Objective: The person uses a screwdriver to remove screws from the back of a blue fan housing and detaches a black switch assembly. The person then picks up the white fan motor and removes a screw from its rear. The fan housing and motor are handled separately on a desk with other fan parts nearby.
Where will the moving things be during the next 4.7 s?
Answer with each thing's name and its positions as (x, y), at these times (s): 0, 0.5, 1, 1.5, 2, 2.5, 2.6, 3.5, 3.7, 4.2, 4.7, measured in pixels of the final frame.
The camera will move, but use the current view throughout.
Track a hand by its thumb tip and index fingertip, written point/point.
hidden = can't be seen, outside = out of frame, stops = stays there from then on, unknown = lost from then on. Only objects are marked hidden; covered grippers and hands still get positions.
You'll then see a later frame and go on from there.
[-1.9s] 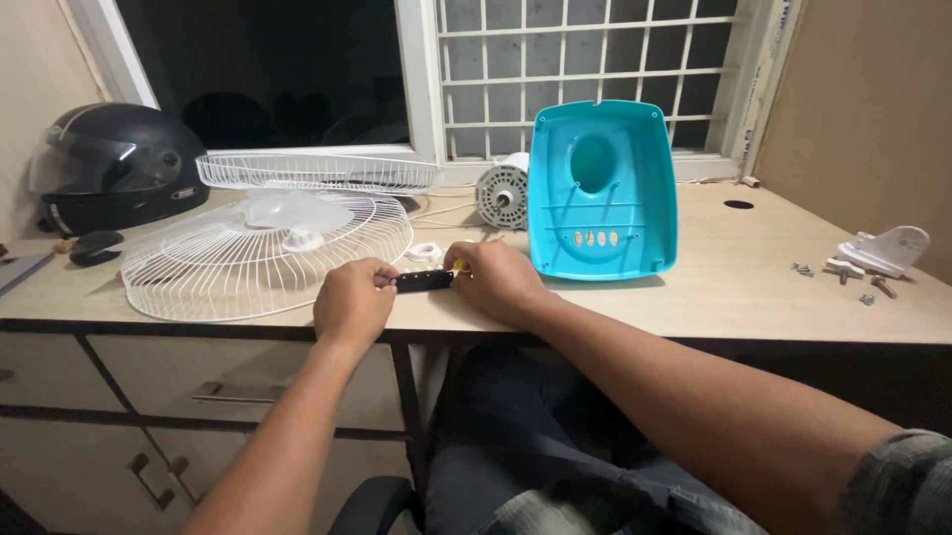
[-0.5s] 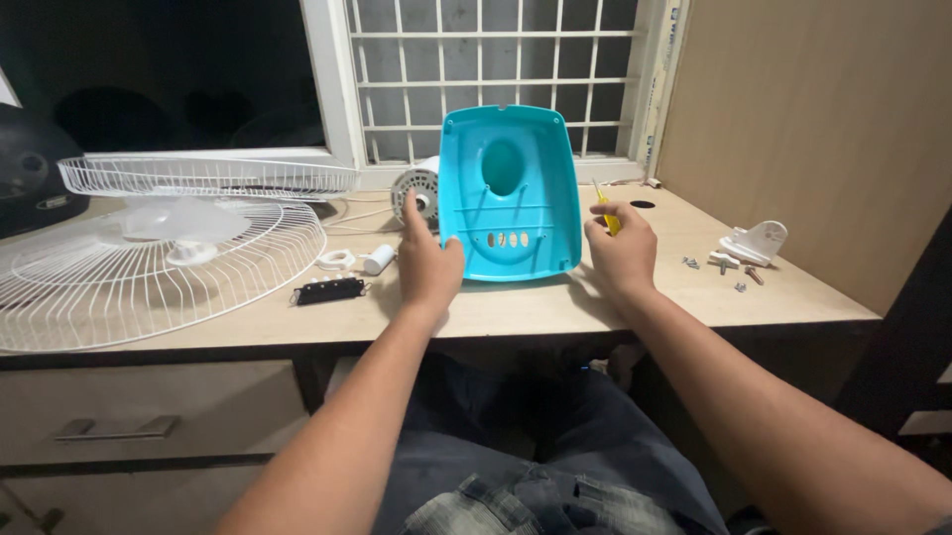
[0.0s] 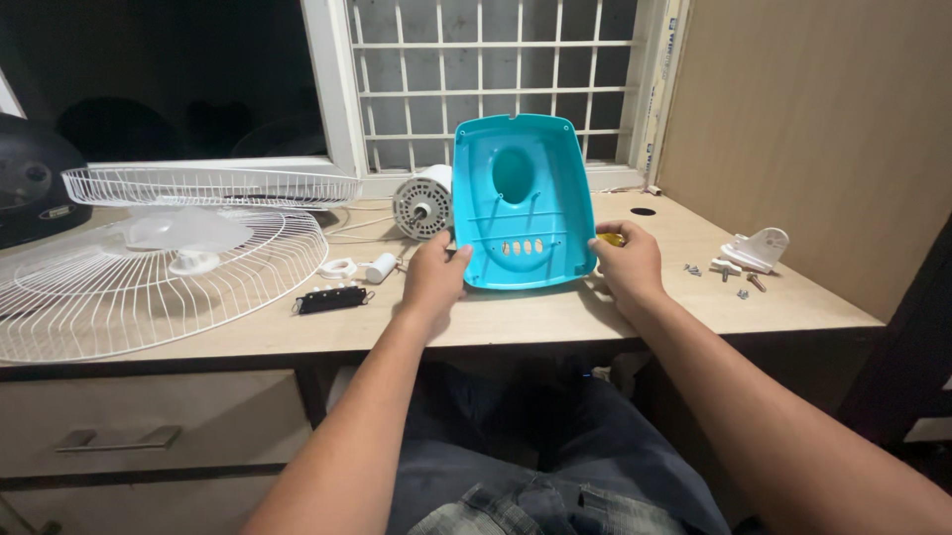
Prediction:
turquoise fan base housing: (522, 201) (536, 195) (528, 182) (536, 215) (539, 215) (551, 228) (553, 226) (573, 149) (576, 137) (579, 98) (591, 97)
yellow screwdriver: (611, 238) (621, 228) (630, 200) (626, 206) (620, 214) (625, 219) (626, 216) hidden hidden hidden (666, 53)
left hand: (469, 250)/(468, 243) (476, 259)/(466, 229) (453, 219)/(427, 189) (477, 230)/(482, 233) (516, 266)/(491, 234) (533, 286)/(510, 244) (537, 283)/(512, 242) (559, 209)/(531, 165) (562, 196)/(535, 150) (574, 162)/(542, 108) (574, 173)/(544, 94)
right hand: (591, 243)/(594, 230) (602, 232)/(603, 222) (612, 228)/(614, 213) (609, 237)/(612, 218) (608, 251)/(609, 224) (619, 228)/(617, 229) (625, 223)/(624, 224) (634, 155)/(616, 148) (631, 134)/(615, 134) (637, 102)/(625, 103) (659, 90)/(650, 71)

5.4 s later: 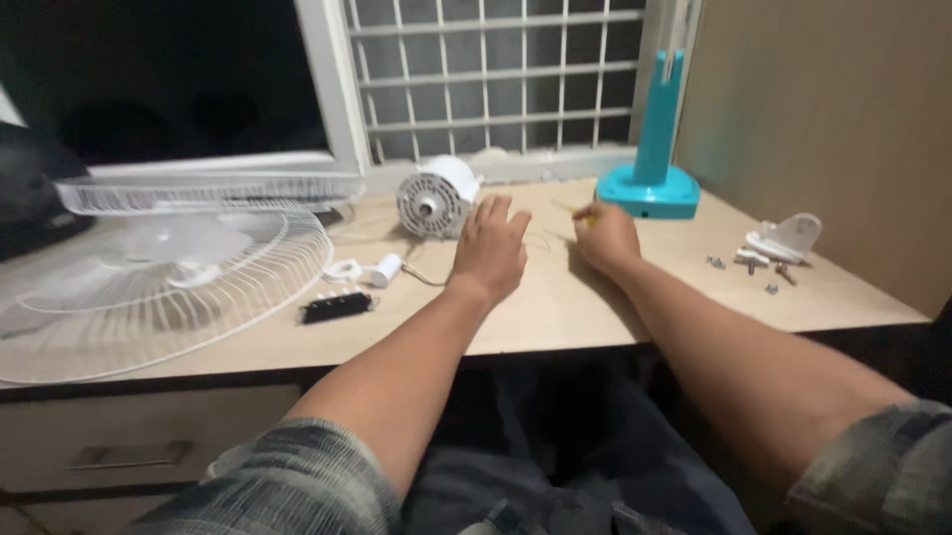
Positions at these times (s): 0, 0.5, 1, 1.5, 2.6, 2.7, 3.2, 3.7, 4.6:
white fan motor: (436, 198) (436, 198) (429, 212) (479, 197) (587, 212) (575, 215) (556, 231) (556, 233) (528, 231)
yellow screwdriver: (583, 217) (547, 262) (542, 246) (575, 232) hidden hidden (603, 235) (593, 238) (575, 242)
left hand: (519, 247)/(523, 212) (428, 257)/(421, 226) (412, 223)/(412, 219) (466, 178)/(470, 180) (589, 213)/(581, 217) (587, 227)/(583, 230) (532, 257)/(535, 248) (458, 272)/(442, 251) (540, 281)/(509, 212)
right hand: (581, 223)/(577, 219) (548, 267)/(546, 266) (544, 252)/(541, 251) (570, 243)/(566, 230) (592, 206)/(593, 220) (587, 211)/(583, 222) (583, 215)/(578, 230) (585, 219)/(581, 233) (550, 246)/(552, 237)

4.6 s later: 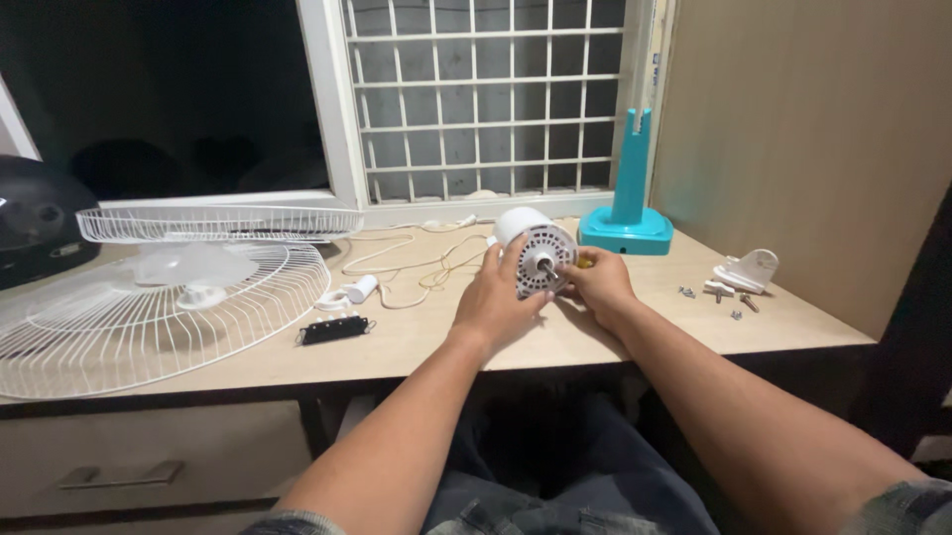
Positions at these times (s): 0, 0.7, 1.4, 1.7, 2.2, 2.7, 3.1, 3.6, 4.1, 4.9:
yellow screwdriver: (582, 263) (580, 259) (609, 253) (592, 257) (604, 266) (592, 265) (596, 253) (602, 259) stops
left hand: (548, 299)/(518, 234) (537, 286)/(487, 229) (546, 270)/(486, 234) (545, 280)/(494, 232) (541, 278)/(488, 224) (552, 279)/(497, 223) (554, 282)/(497, 224) (561, 285)/(501, 224) (564, 288)/(505, 226) (565, 289)/(510, 228)
right hand: (557, 267)/(559, 258) (561, 265)/(563, 252) (582, 237)/(586, 248) (579, 240)/(579, 233) (576, 242)/(584, 249) (575, 248)/(577, 230) (573, 241)/(580, 226) (574, 237)/(576, 233) (576, 236)/(576, 239) (579, 238)/(578, 241)

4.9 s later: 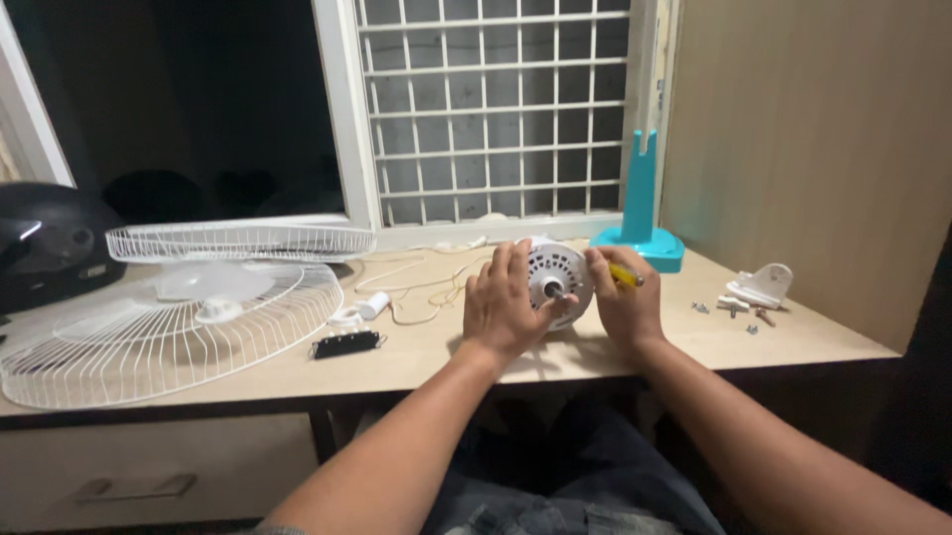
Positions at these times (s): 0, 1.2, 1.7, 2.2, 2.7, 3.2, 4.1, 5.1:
white fan motor: (550, 279) (553, 282) (554, 275) (565, 262) (565, 244) (571, 242) (548, 273) (544, 274)
yellow screwdriver: (620, 273) (628, 272) (639, 274) (667, 268) (676, 254) (651, 242) (628, 292) (602, 293)
left hand: (579, 304)/(523, 245) (579, 299)/(521, 241) (583, 299)/(519, 238) (602, 298)/(534, 224) (595, 267)/(530, 203) (598, 268)/(540, 207) (571, 291)/(516, 236) (575, 292)/(517, 239)
right hand: (592, 253)/(591, 256) (597, 251)/(592, 256) (603, 250)/(592, 257) (629, 240)/(612, 245) (635, 225)/(619, 232) (621, 220)/(613, 224) (597, 275)/(602, 265) (577, 287)/(594, 277)

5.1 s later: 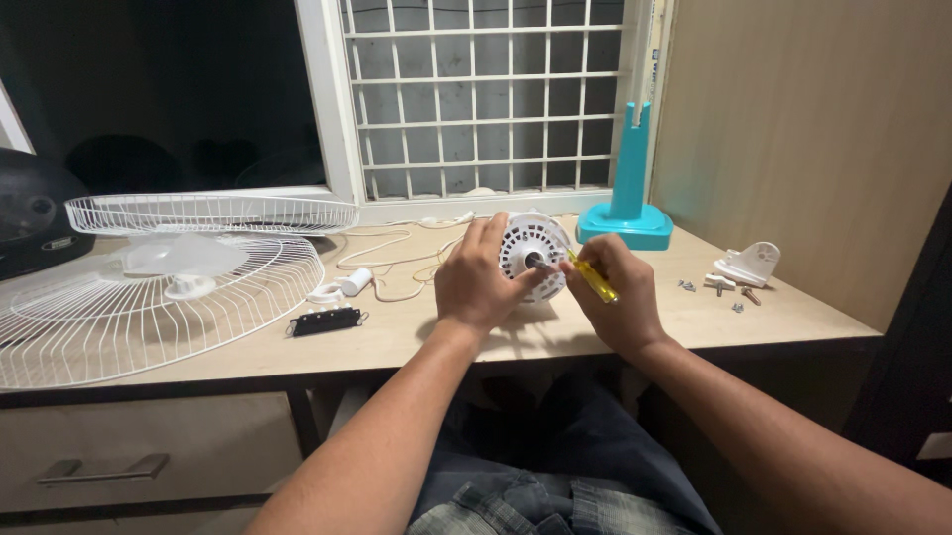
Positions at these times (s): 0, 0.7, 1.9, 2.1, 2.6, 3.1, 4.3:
right hand: (564, 268)/(582, 258) (567, 265)/(582, 268) (560, 275)/(569, 266) (558, 284)/(561, 273) (567, 264)/(574, 262) (561, 276)/(578, 273) (567, 272)/(585, 270)

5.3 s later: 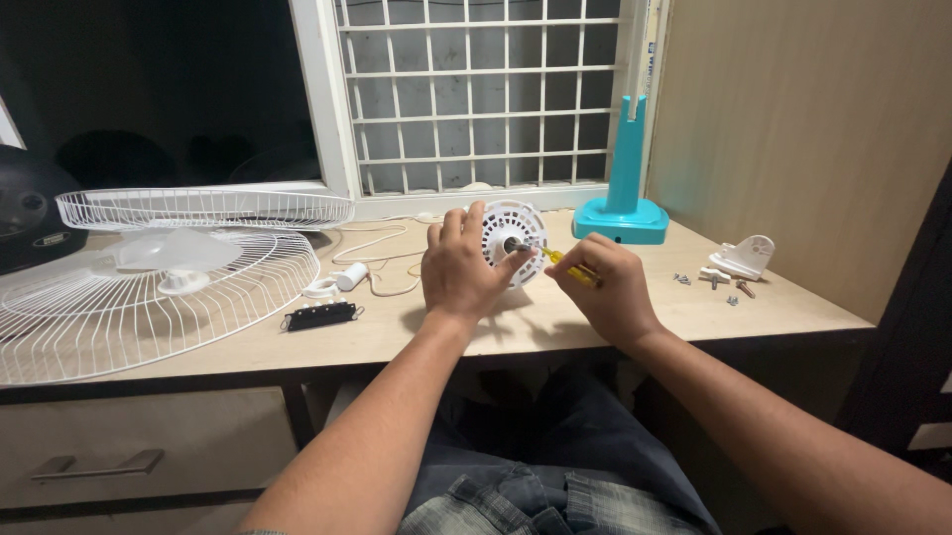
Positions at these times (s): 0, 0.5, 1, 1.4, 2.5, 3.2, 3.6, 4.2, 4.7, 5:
left hand: (543, 256)/(478, 208) (554, 271)/(494, 211) (552, 269)/(490, 212) (553, 272)/(494, 213) (554, 275)/(498, 212) (550, 266)/(488, 210) stops
right hand: (549, 273)/(563, 271) (574, 250)/(586, 245) (569, 256)/(589, 241) (565, 274)/(578, 253) (582, 260)/(583, 250) (567, 252)/(576, 250) (577, 259)/(582, 236) (581, 249)/(592, 230) (573, 256)/(589, 229) (575, 248)/(583, 243)

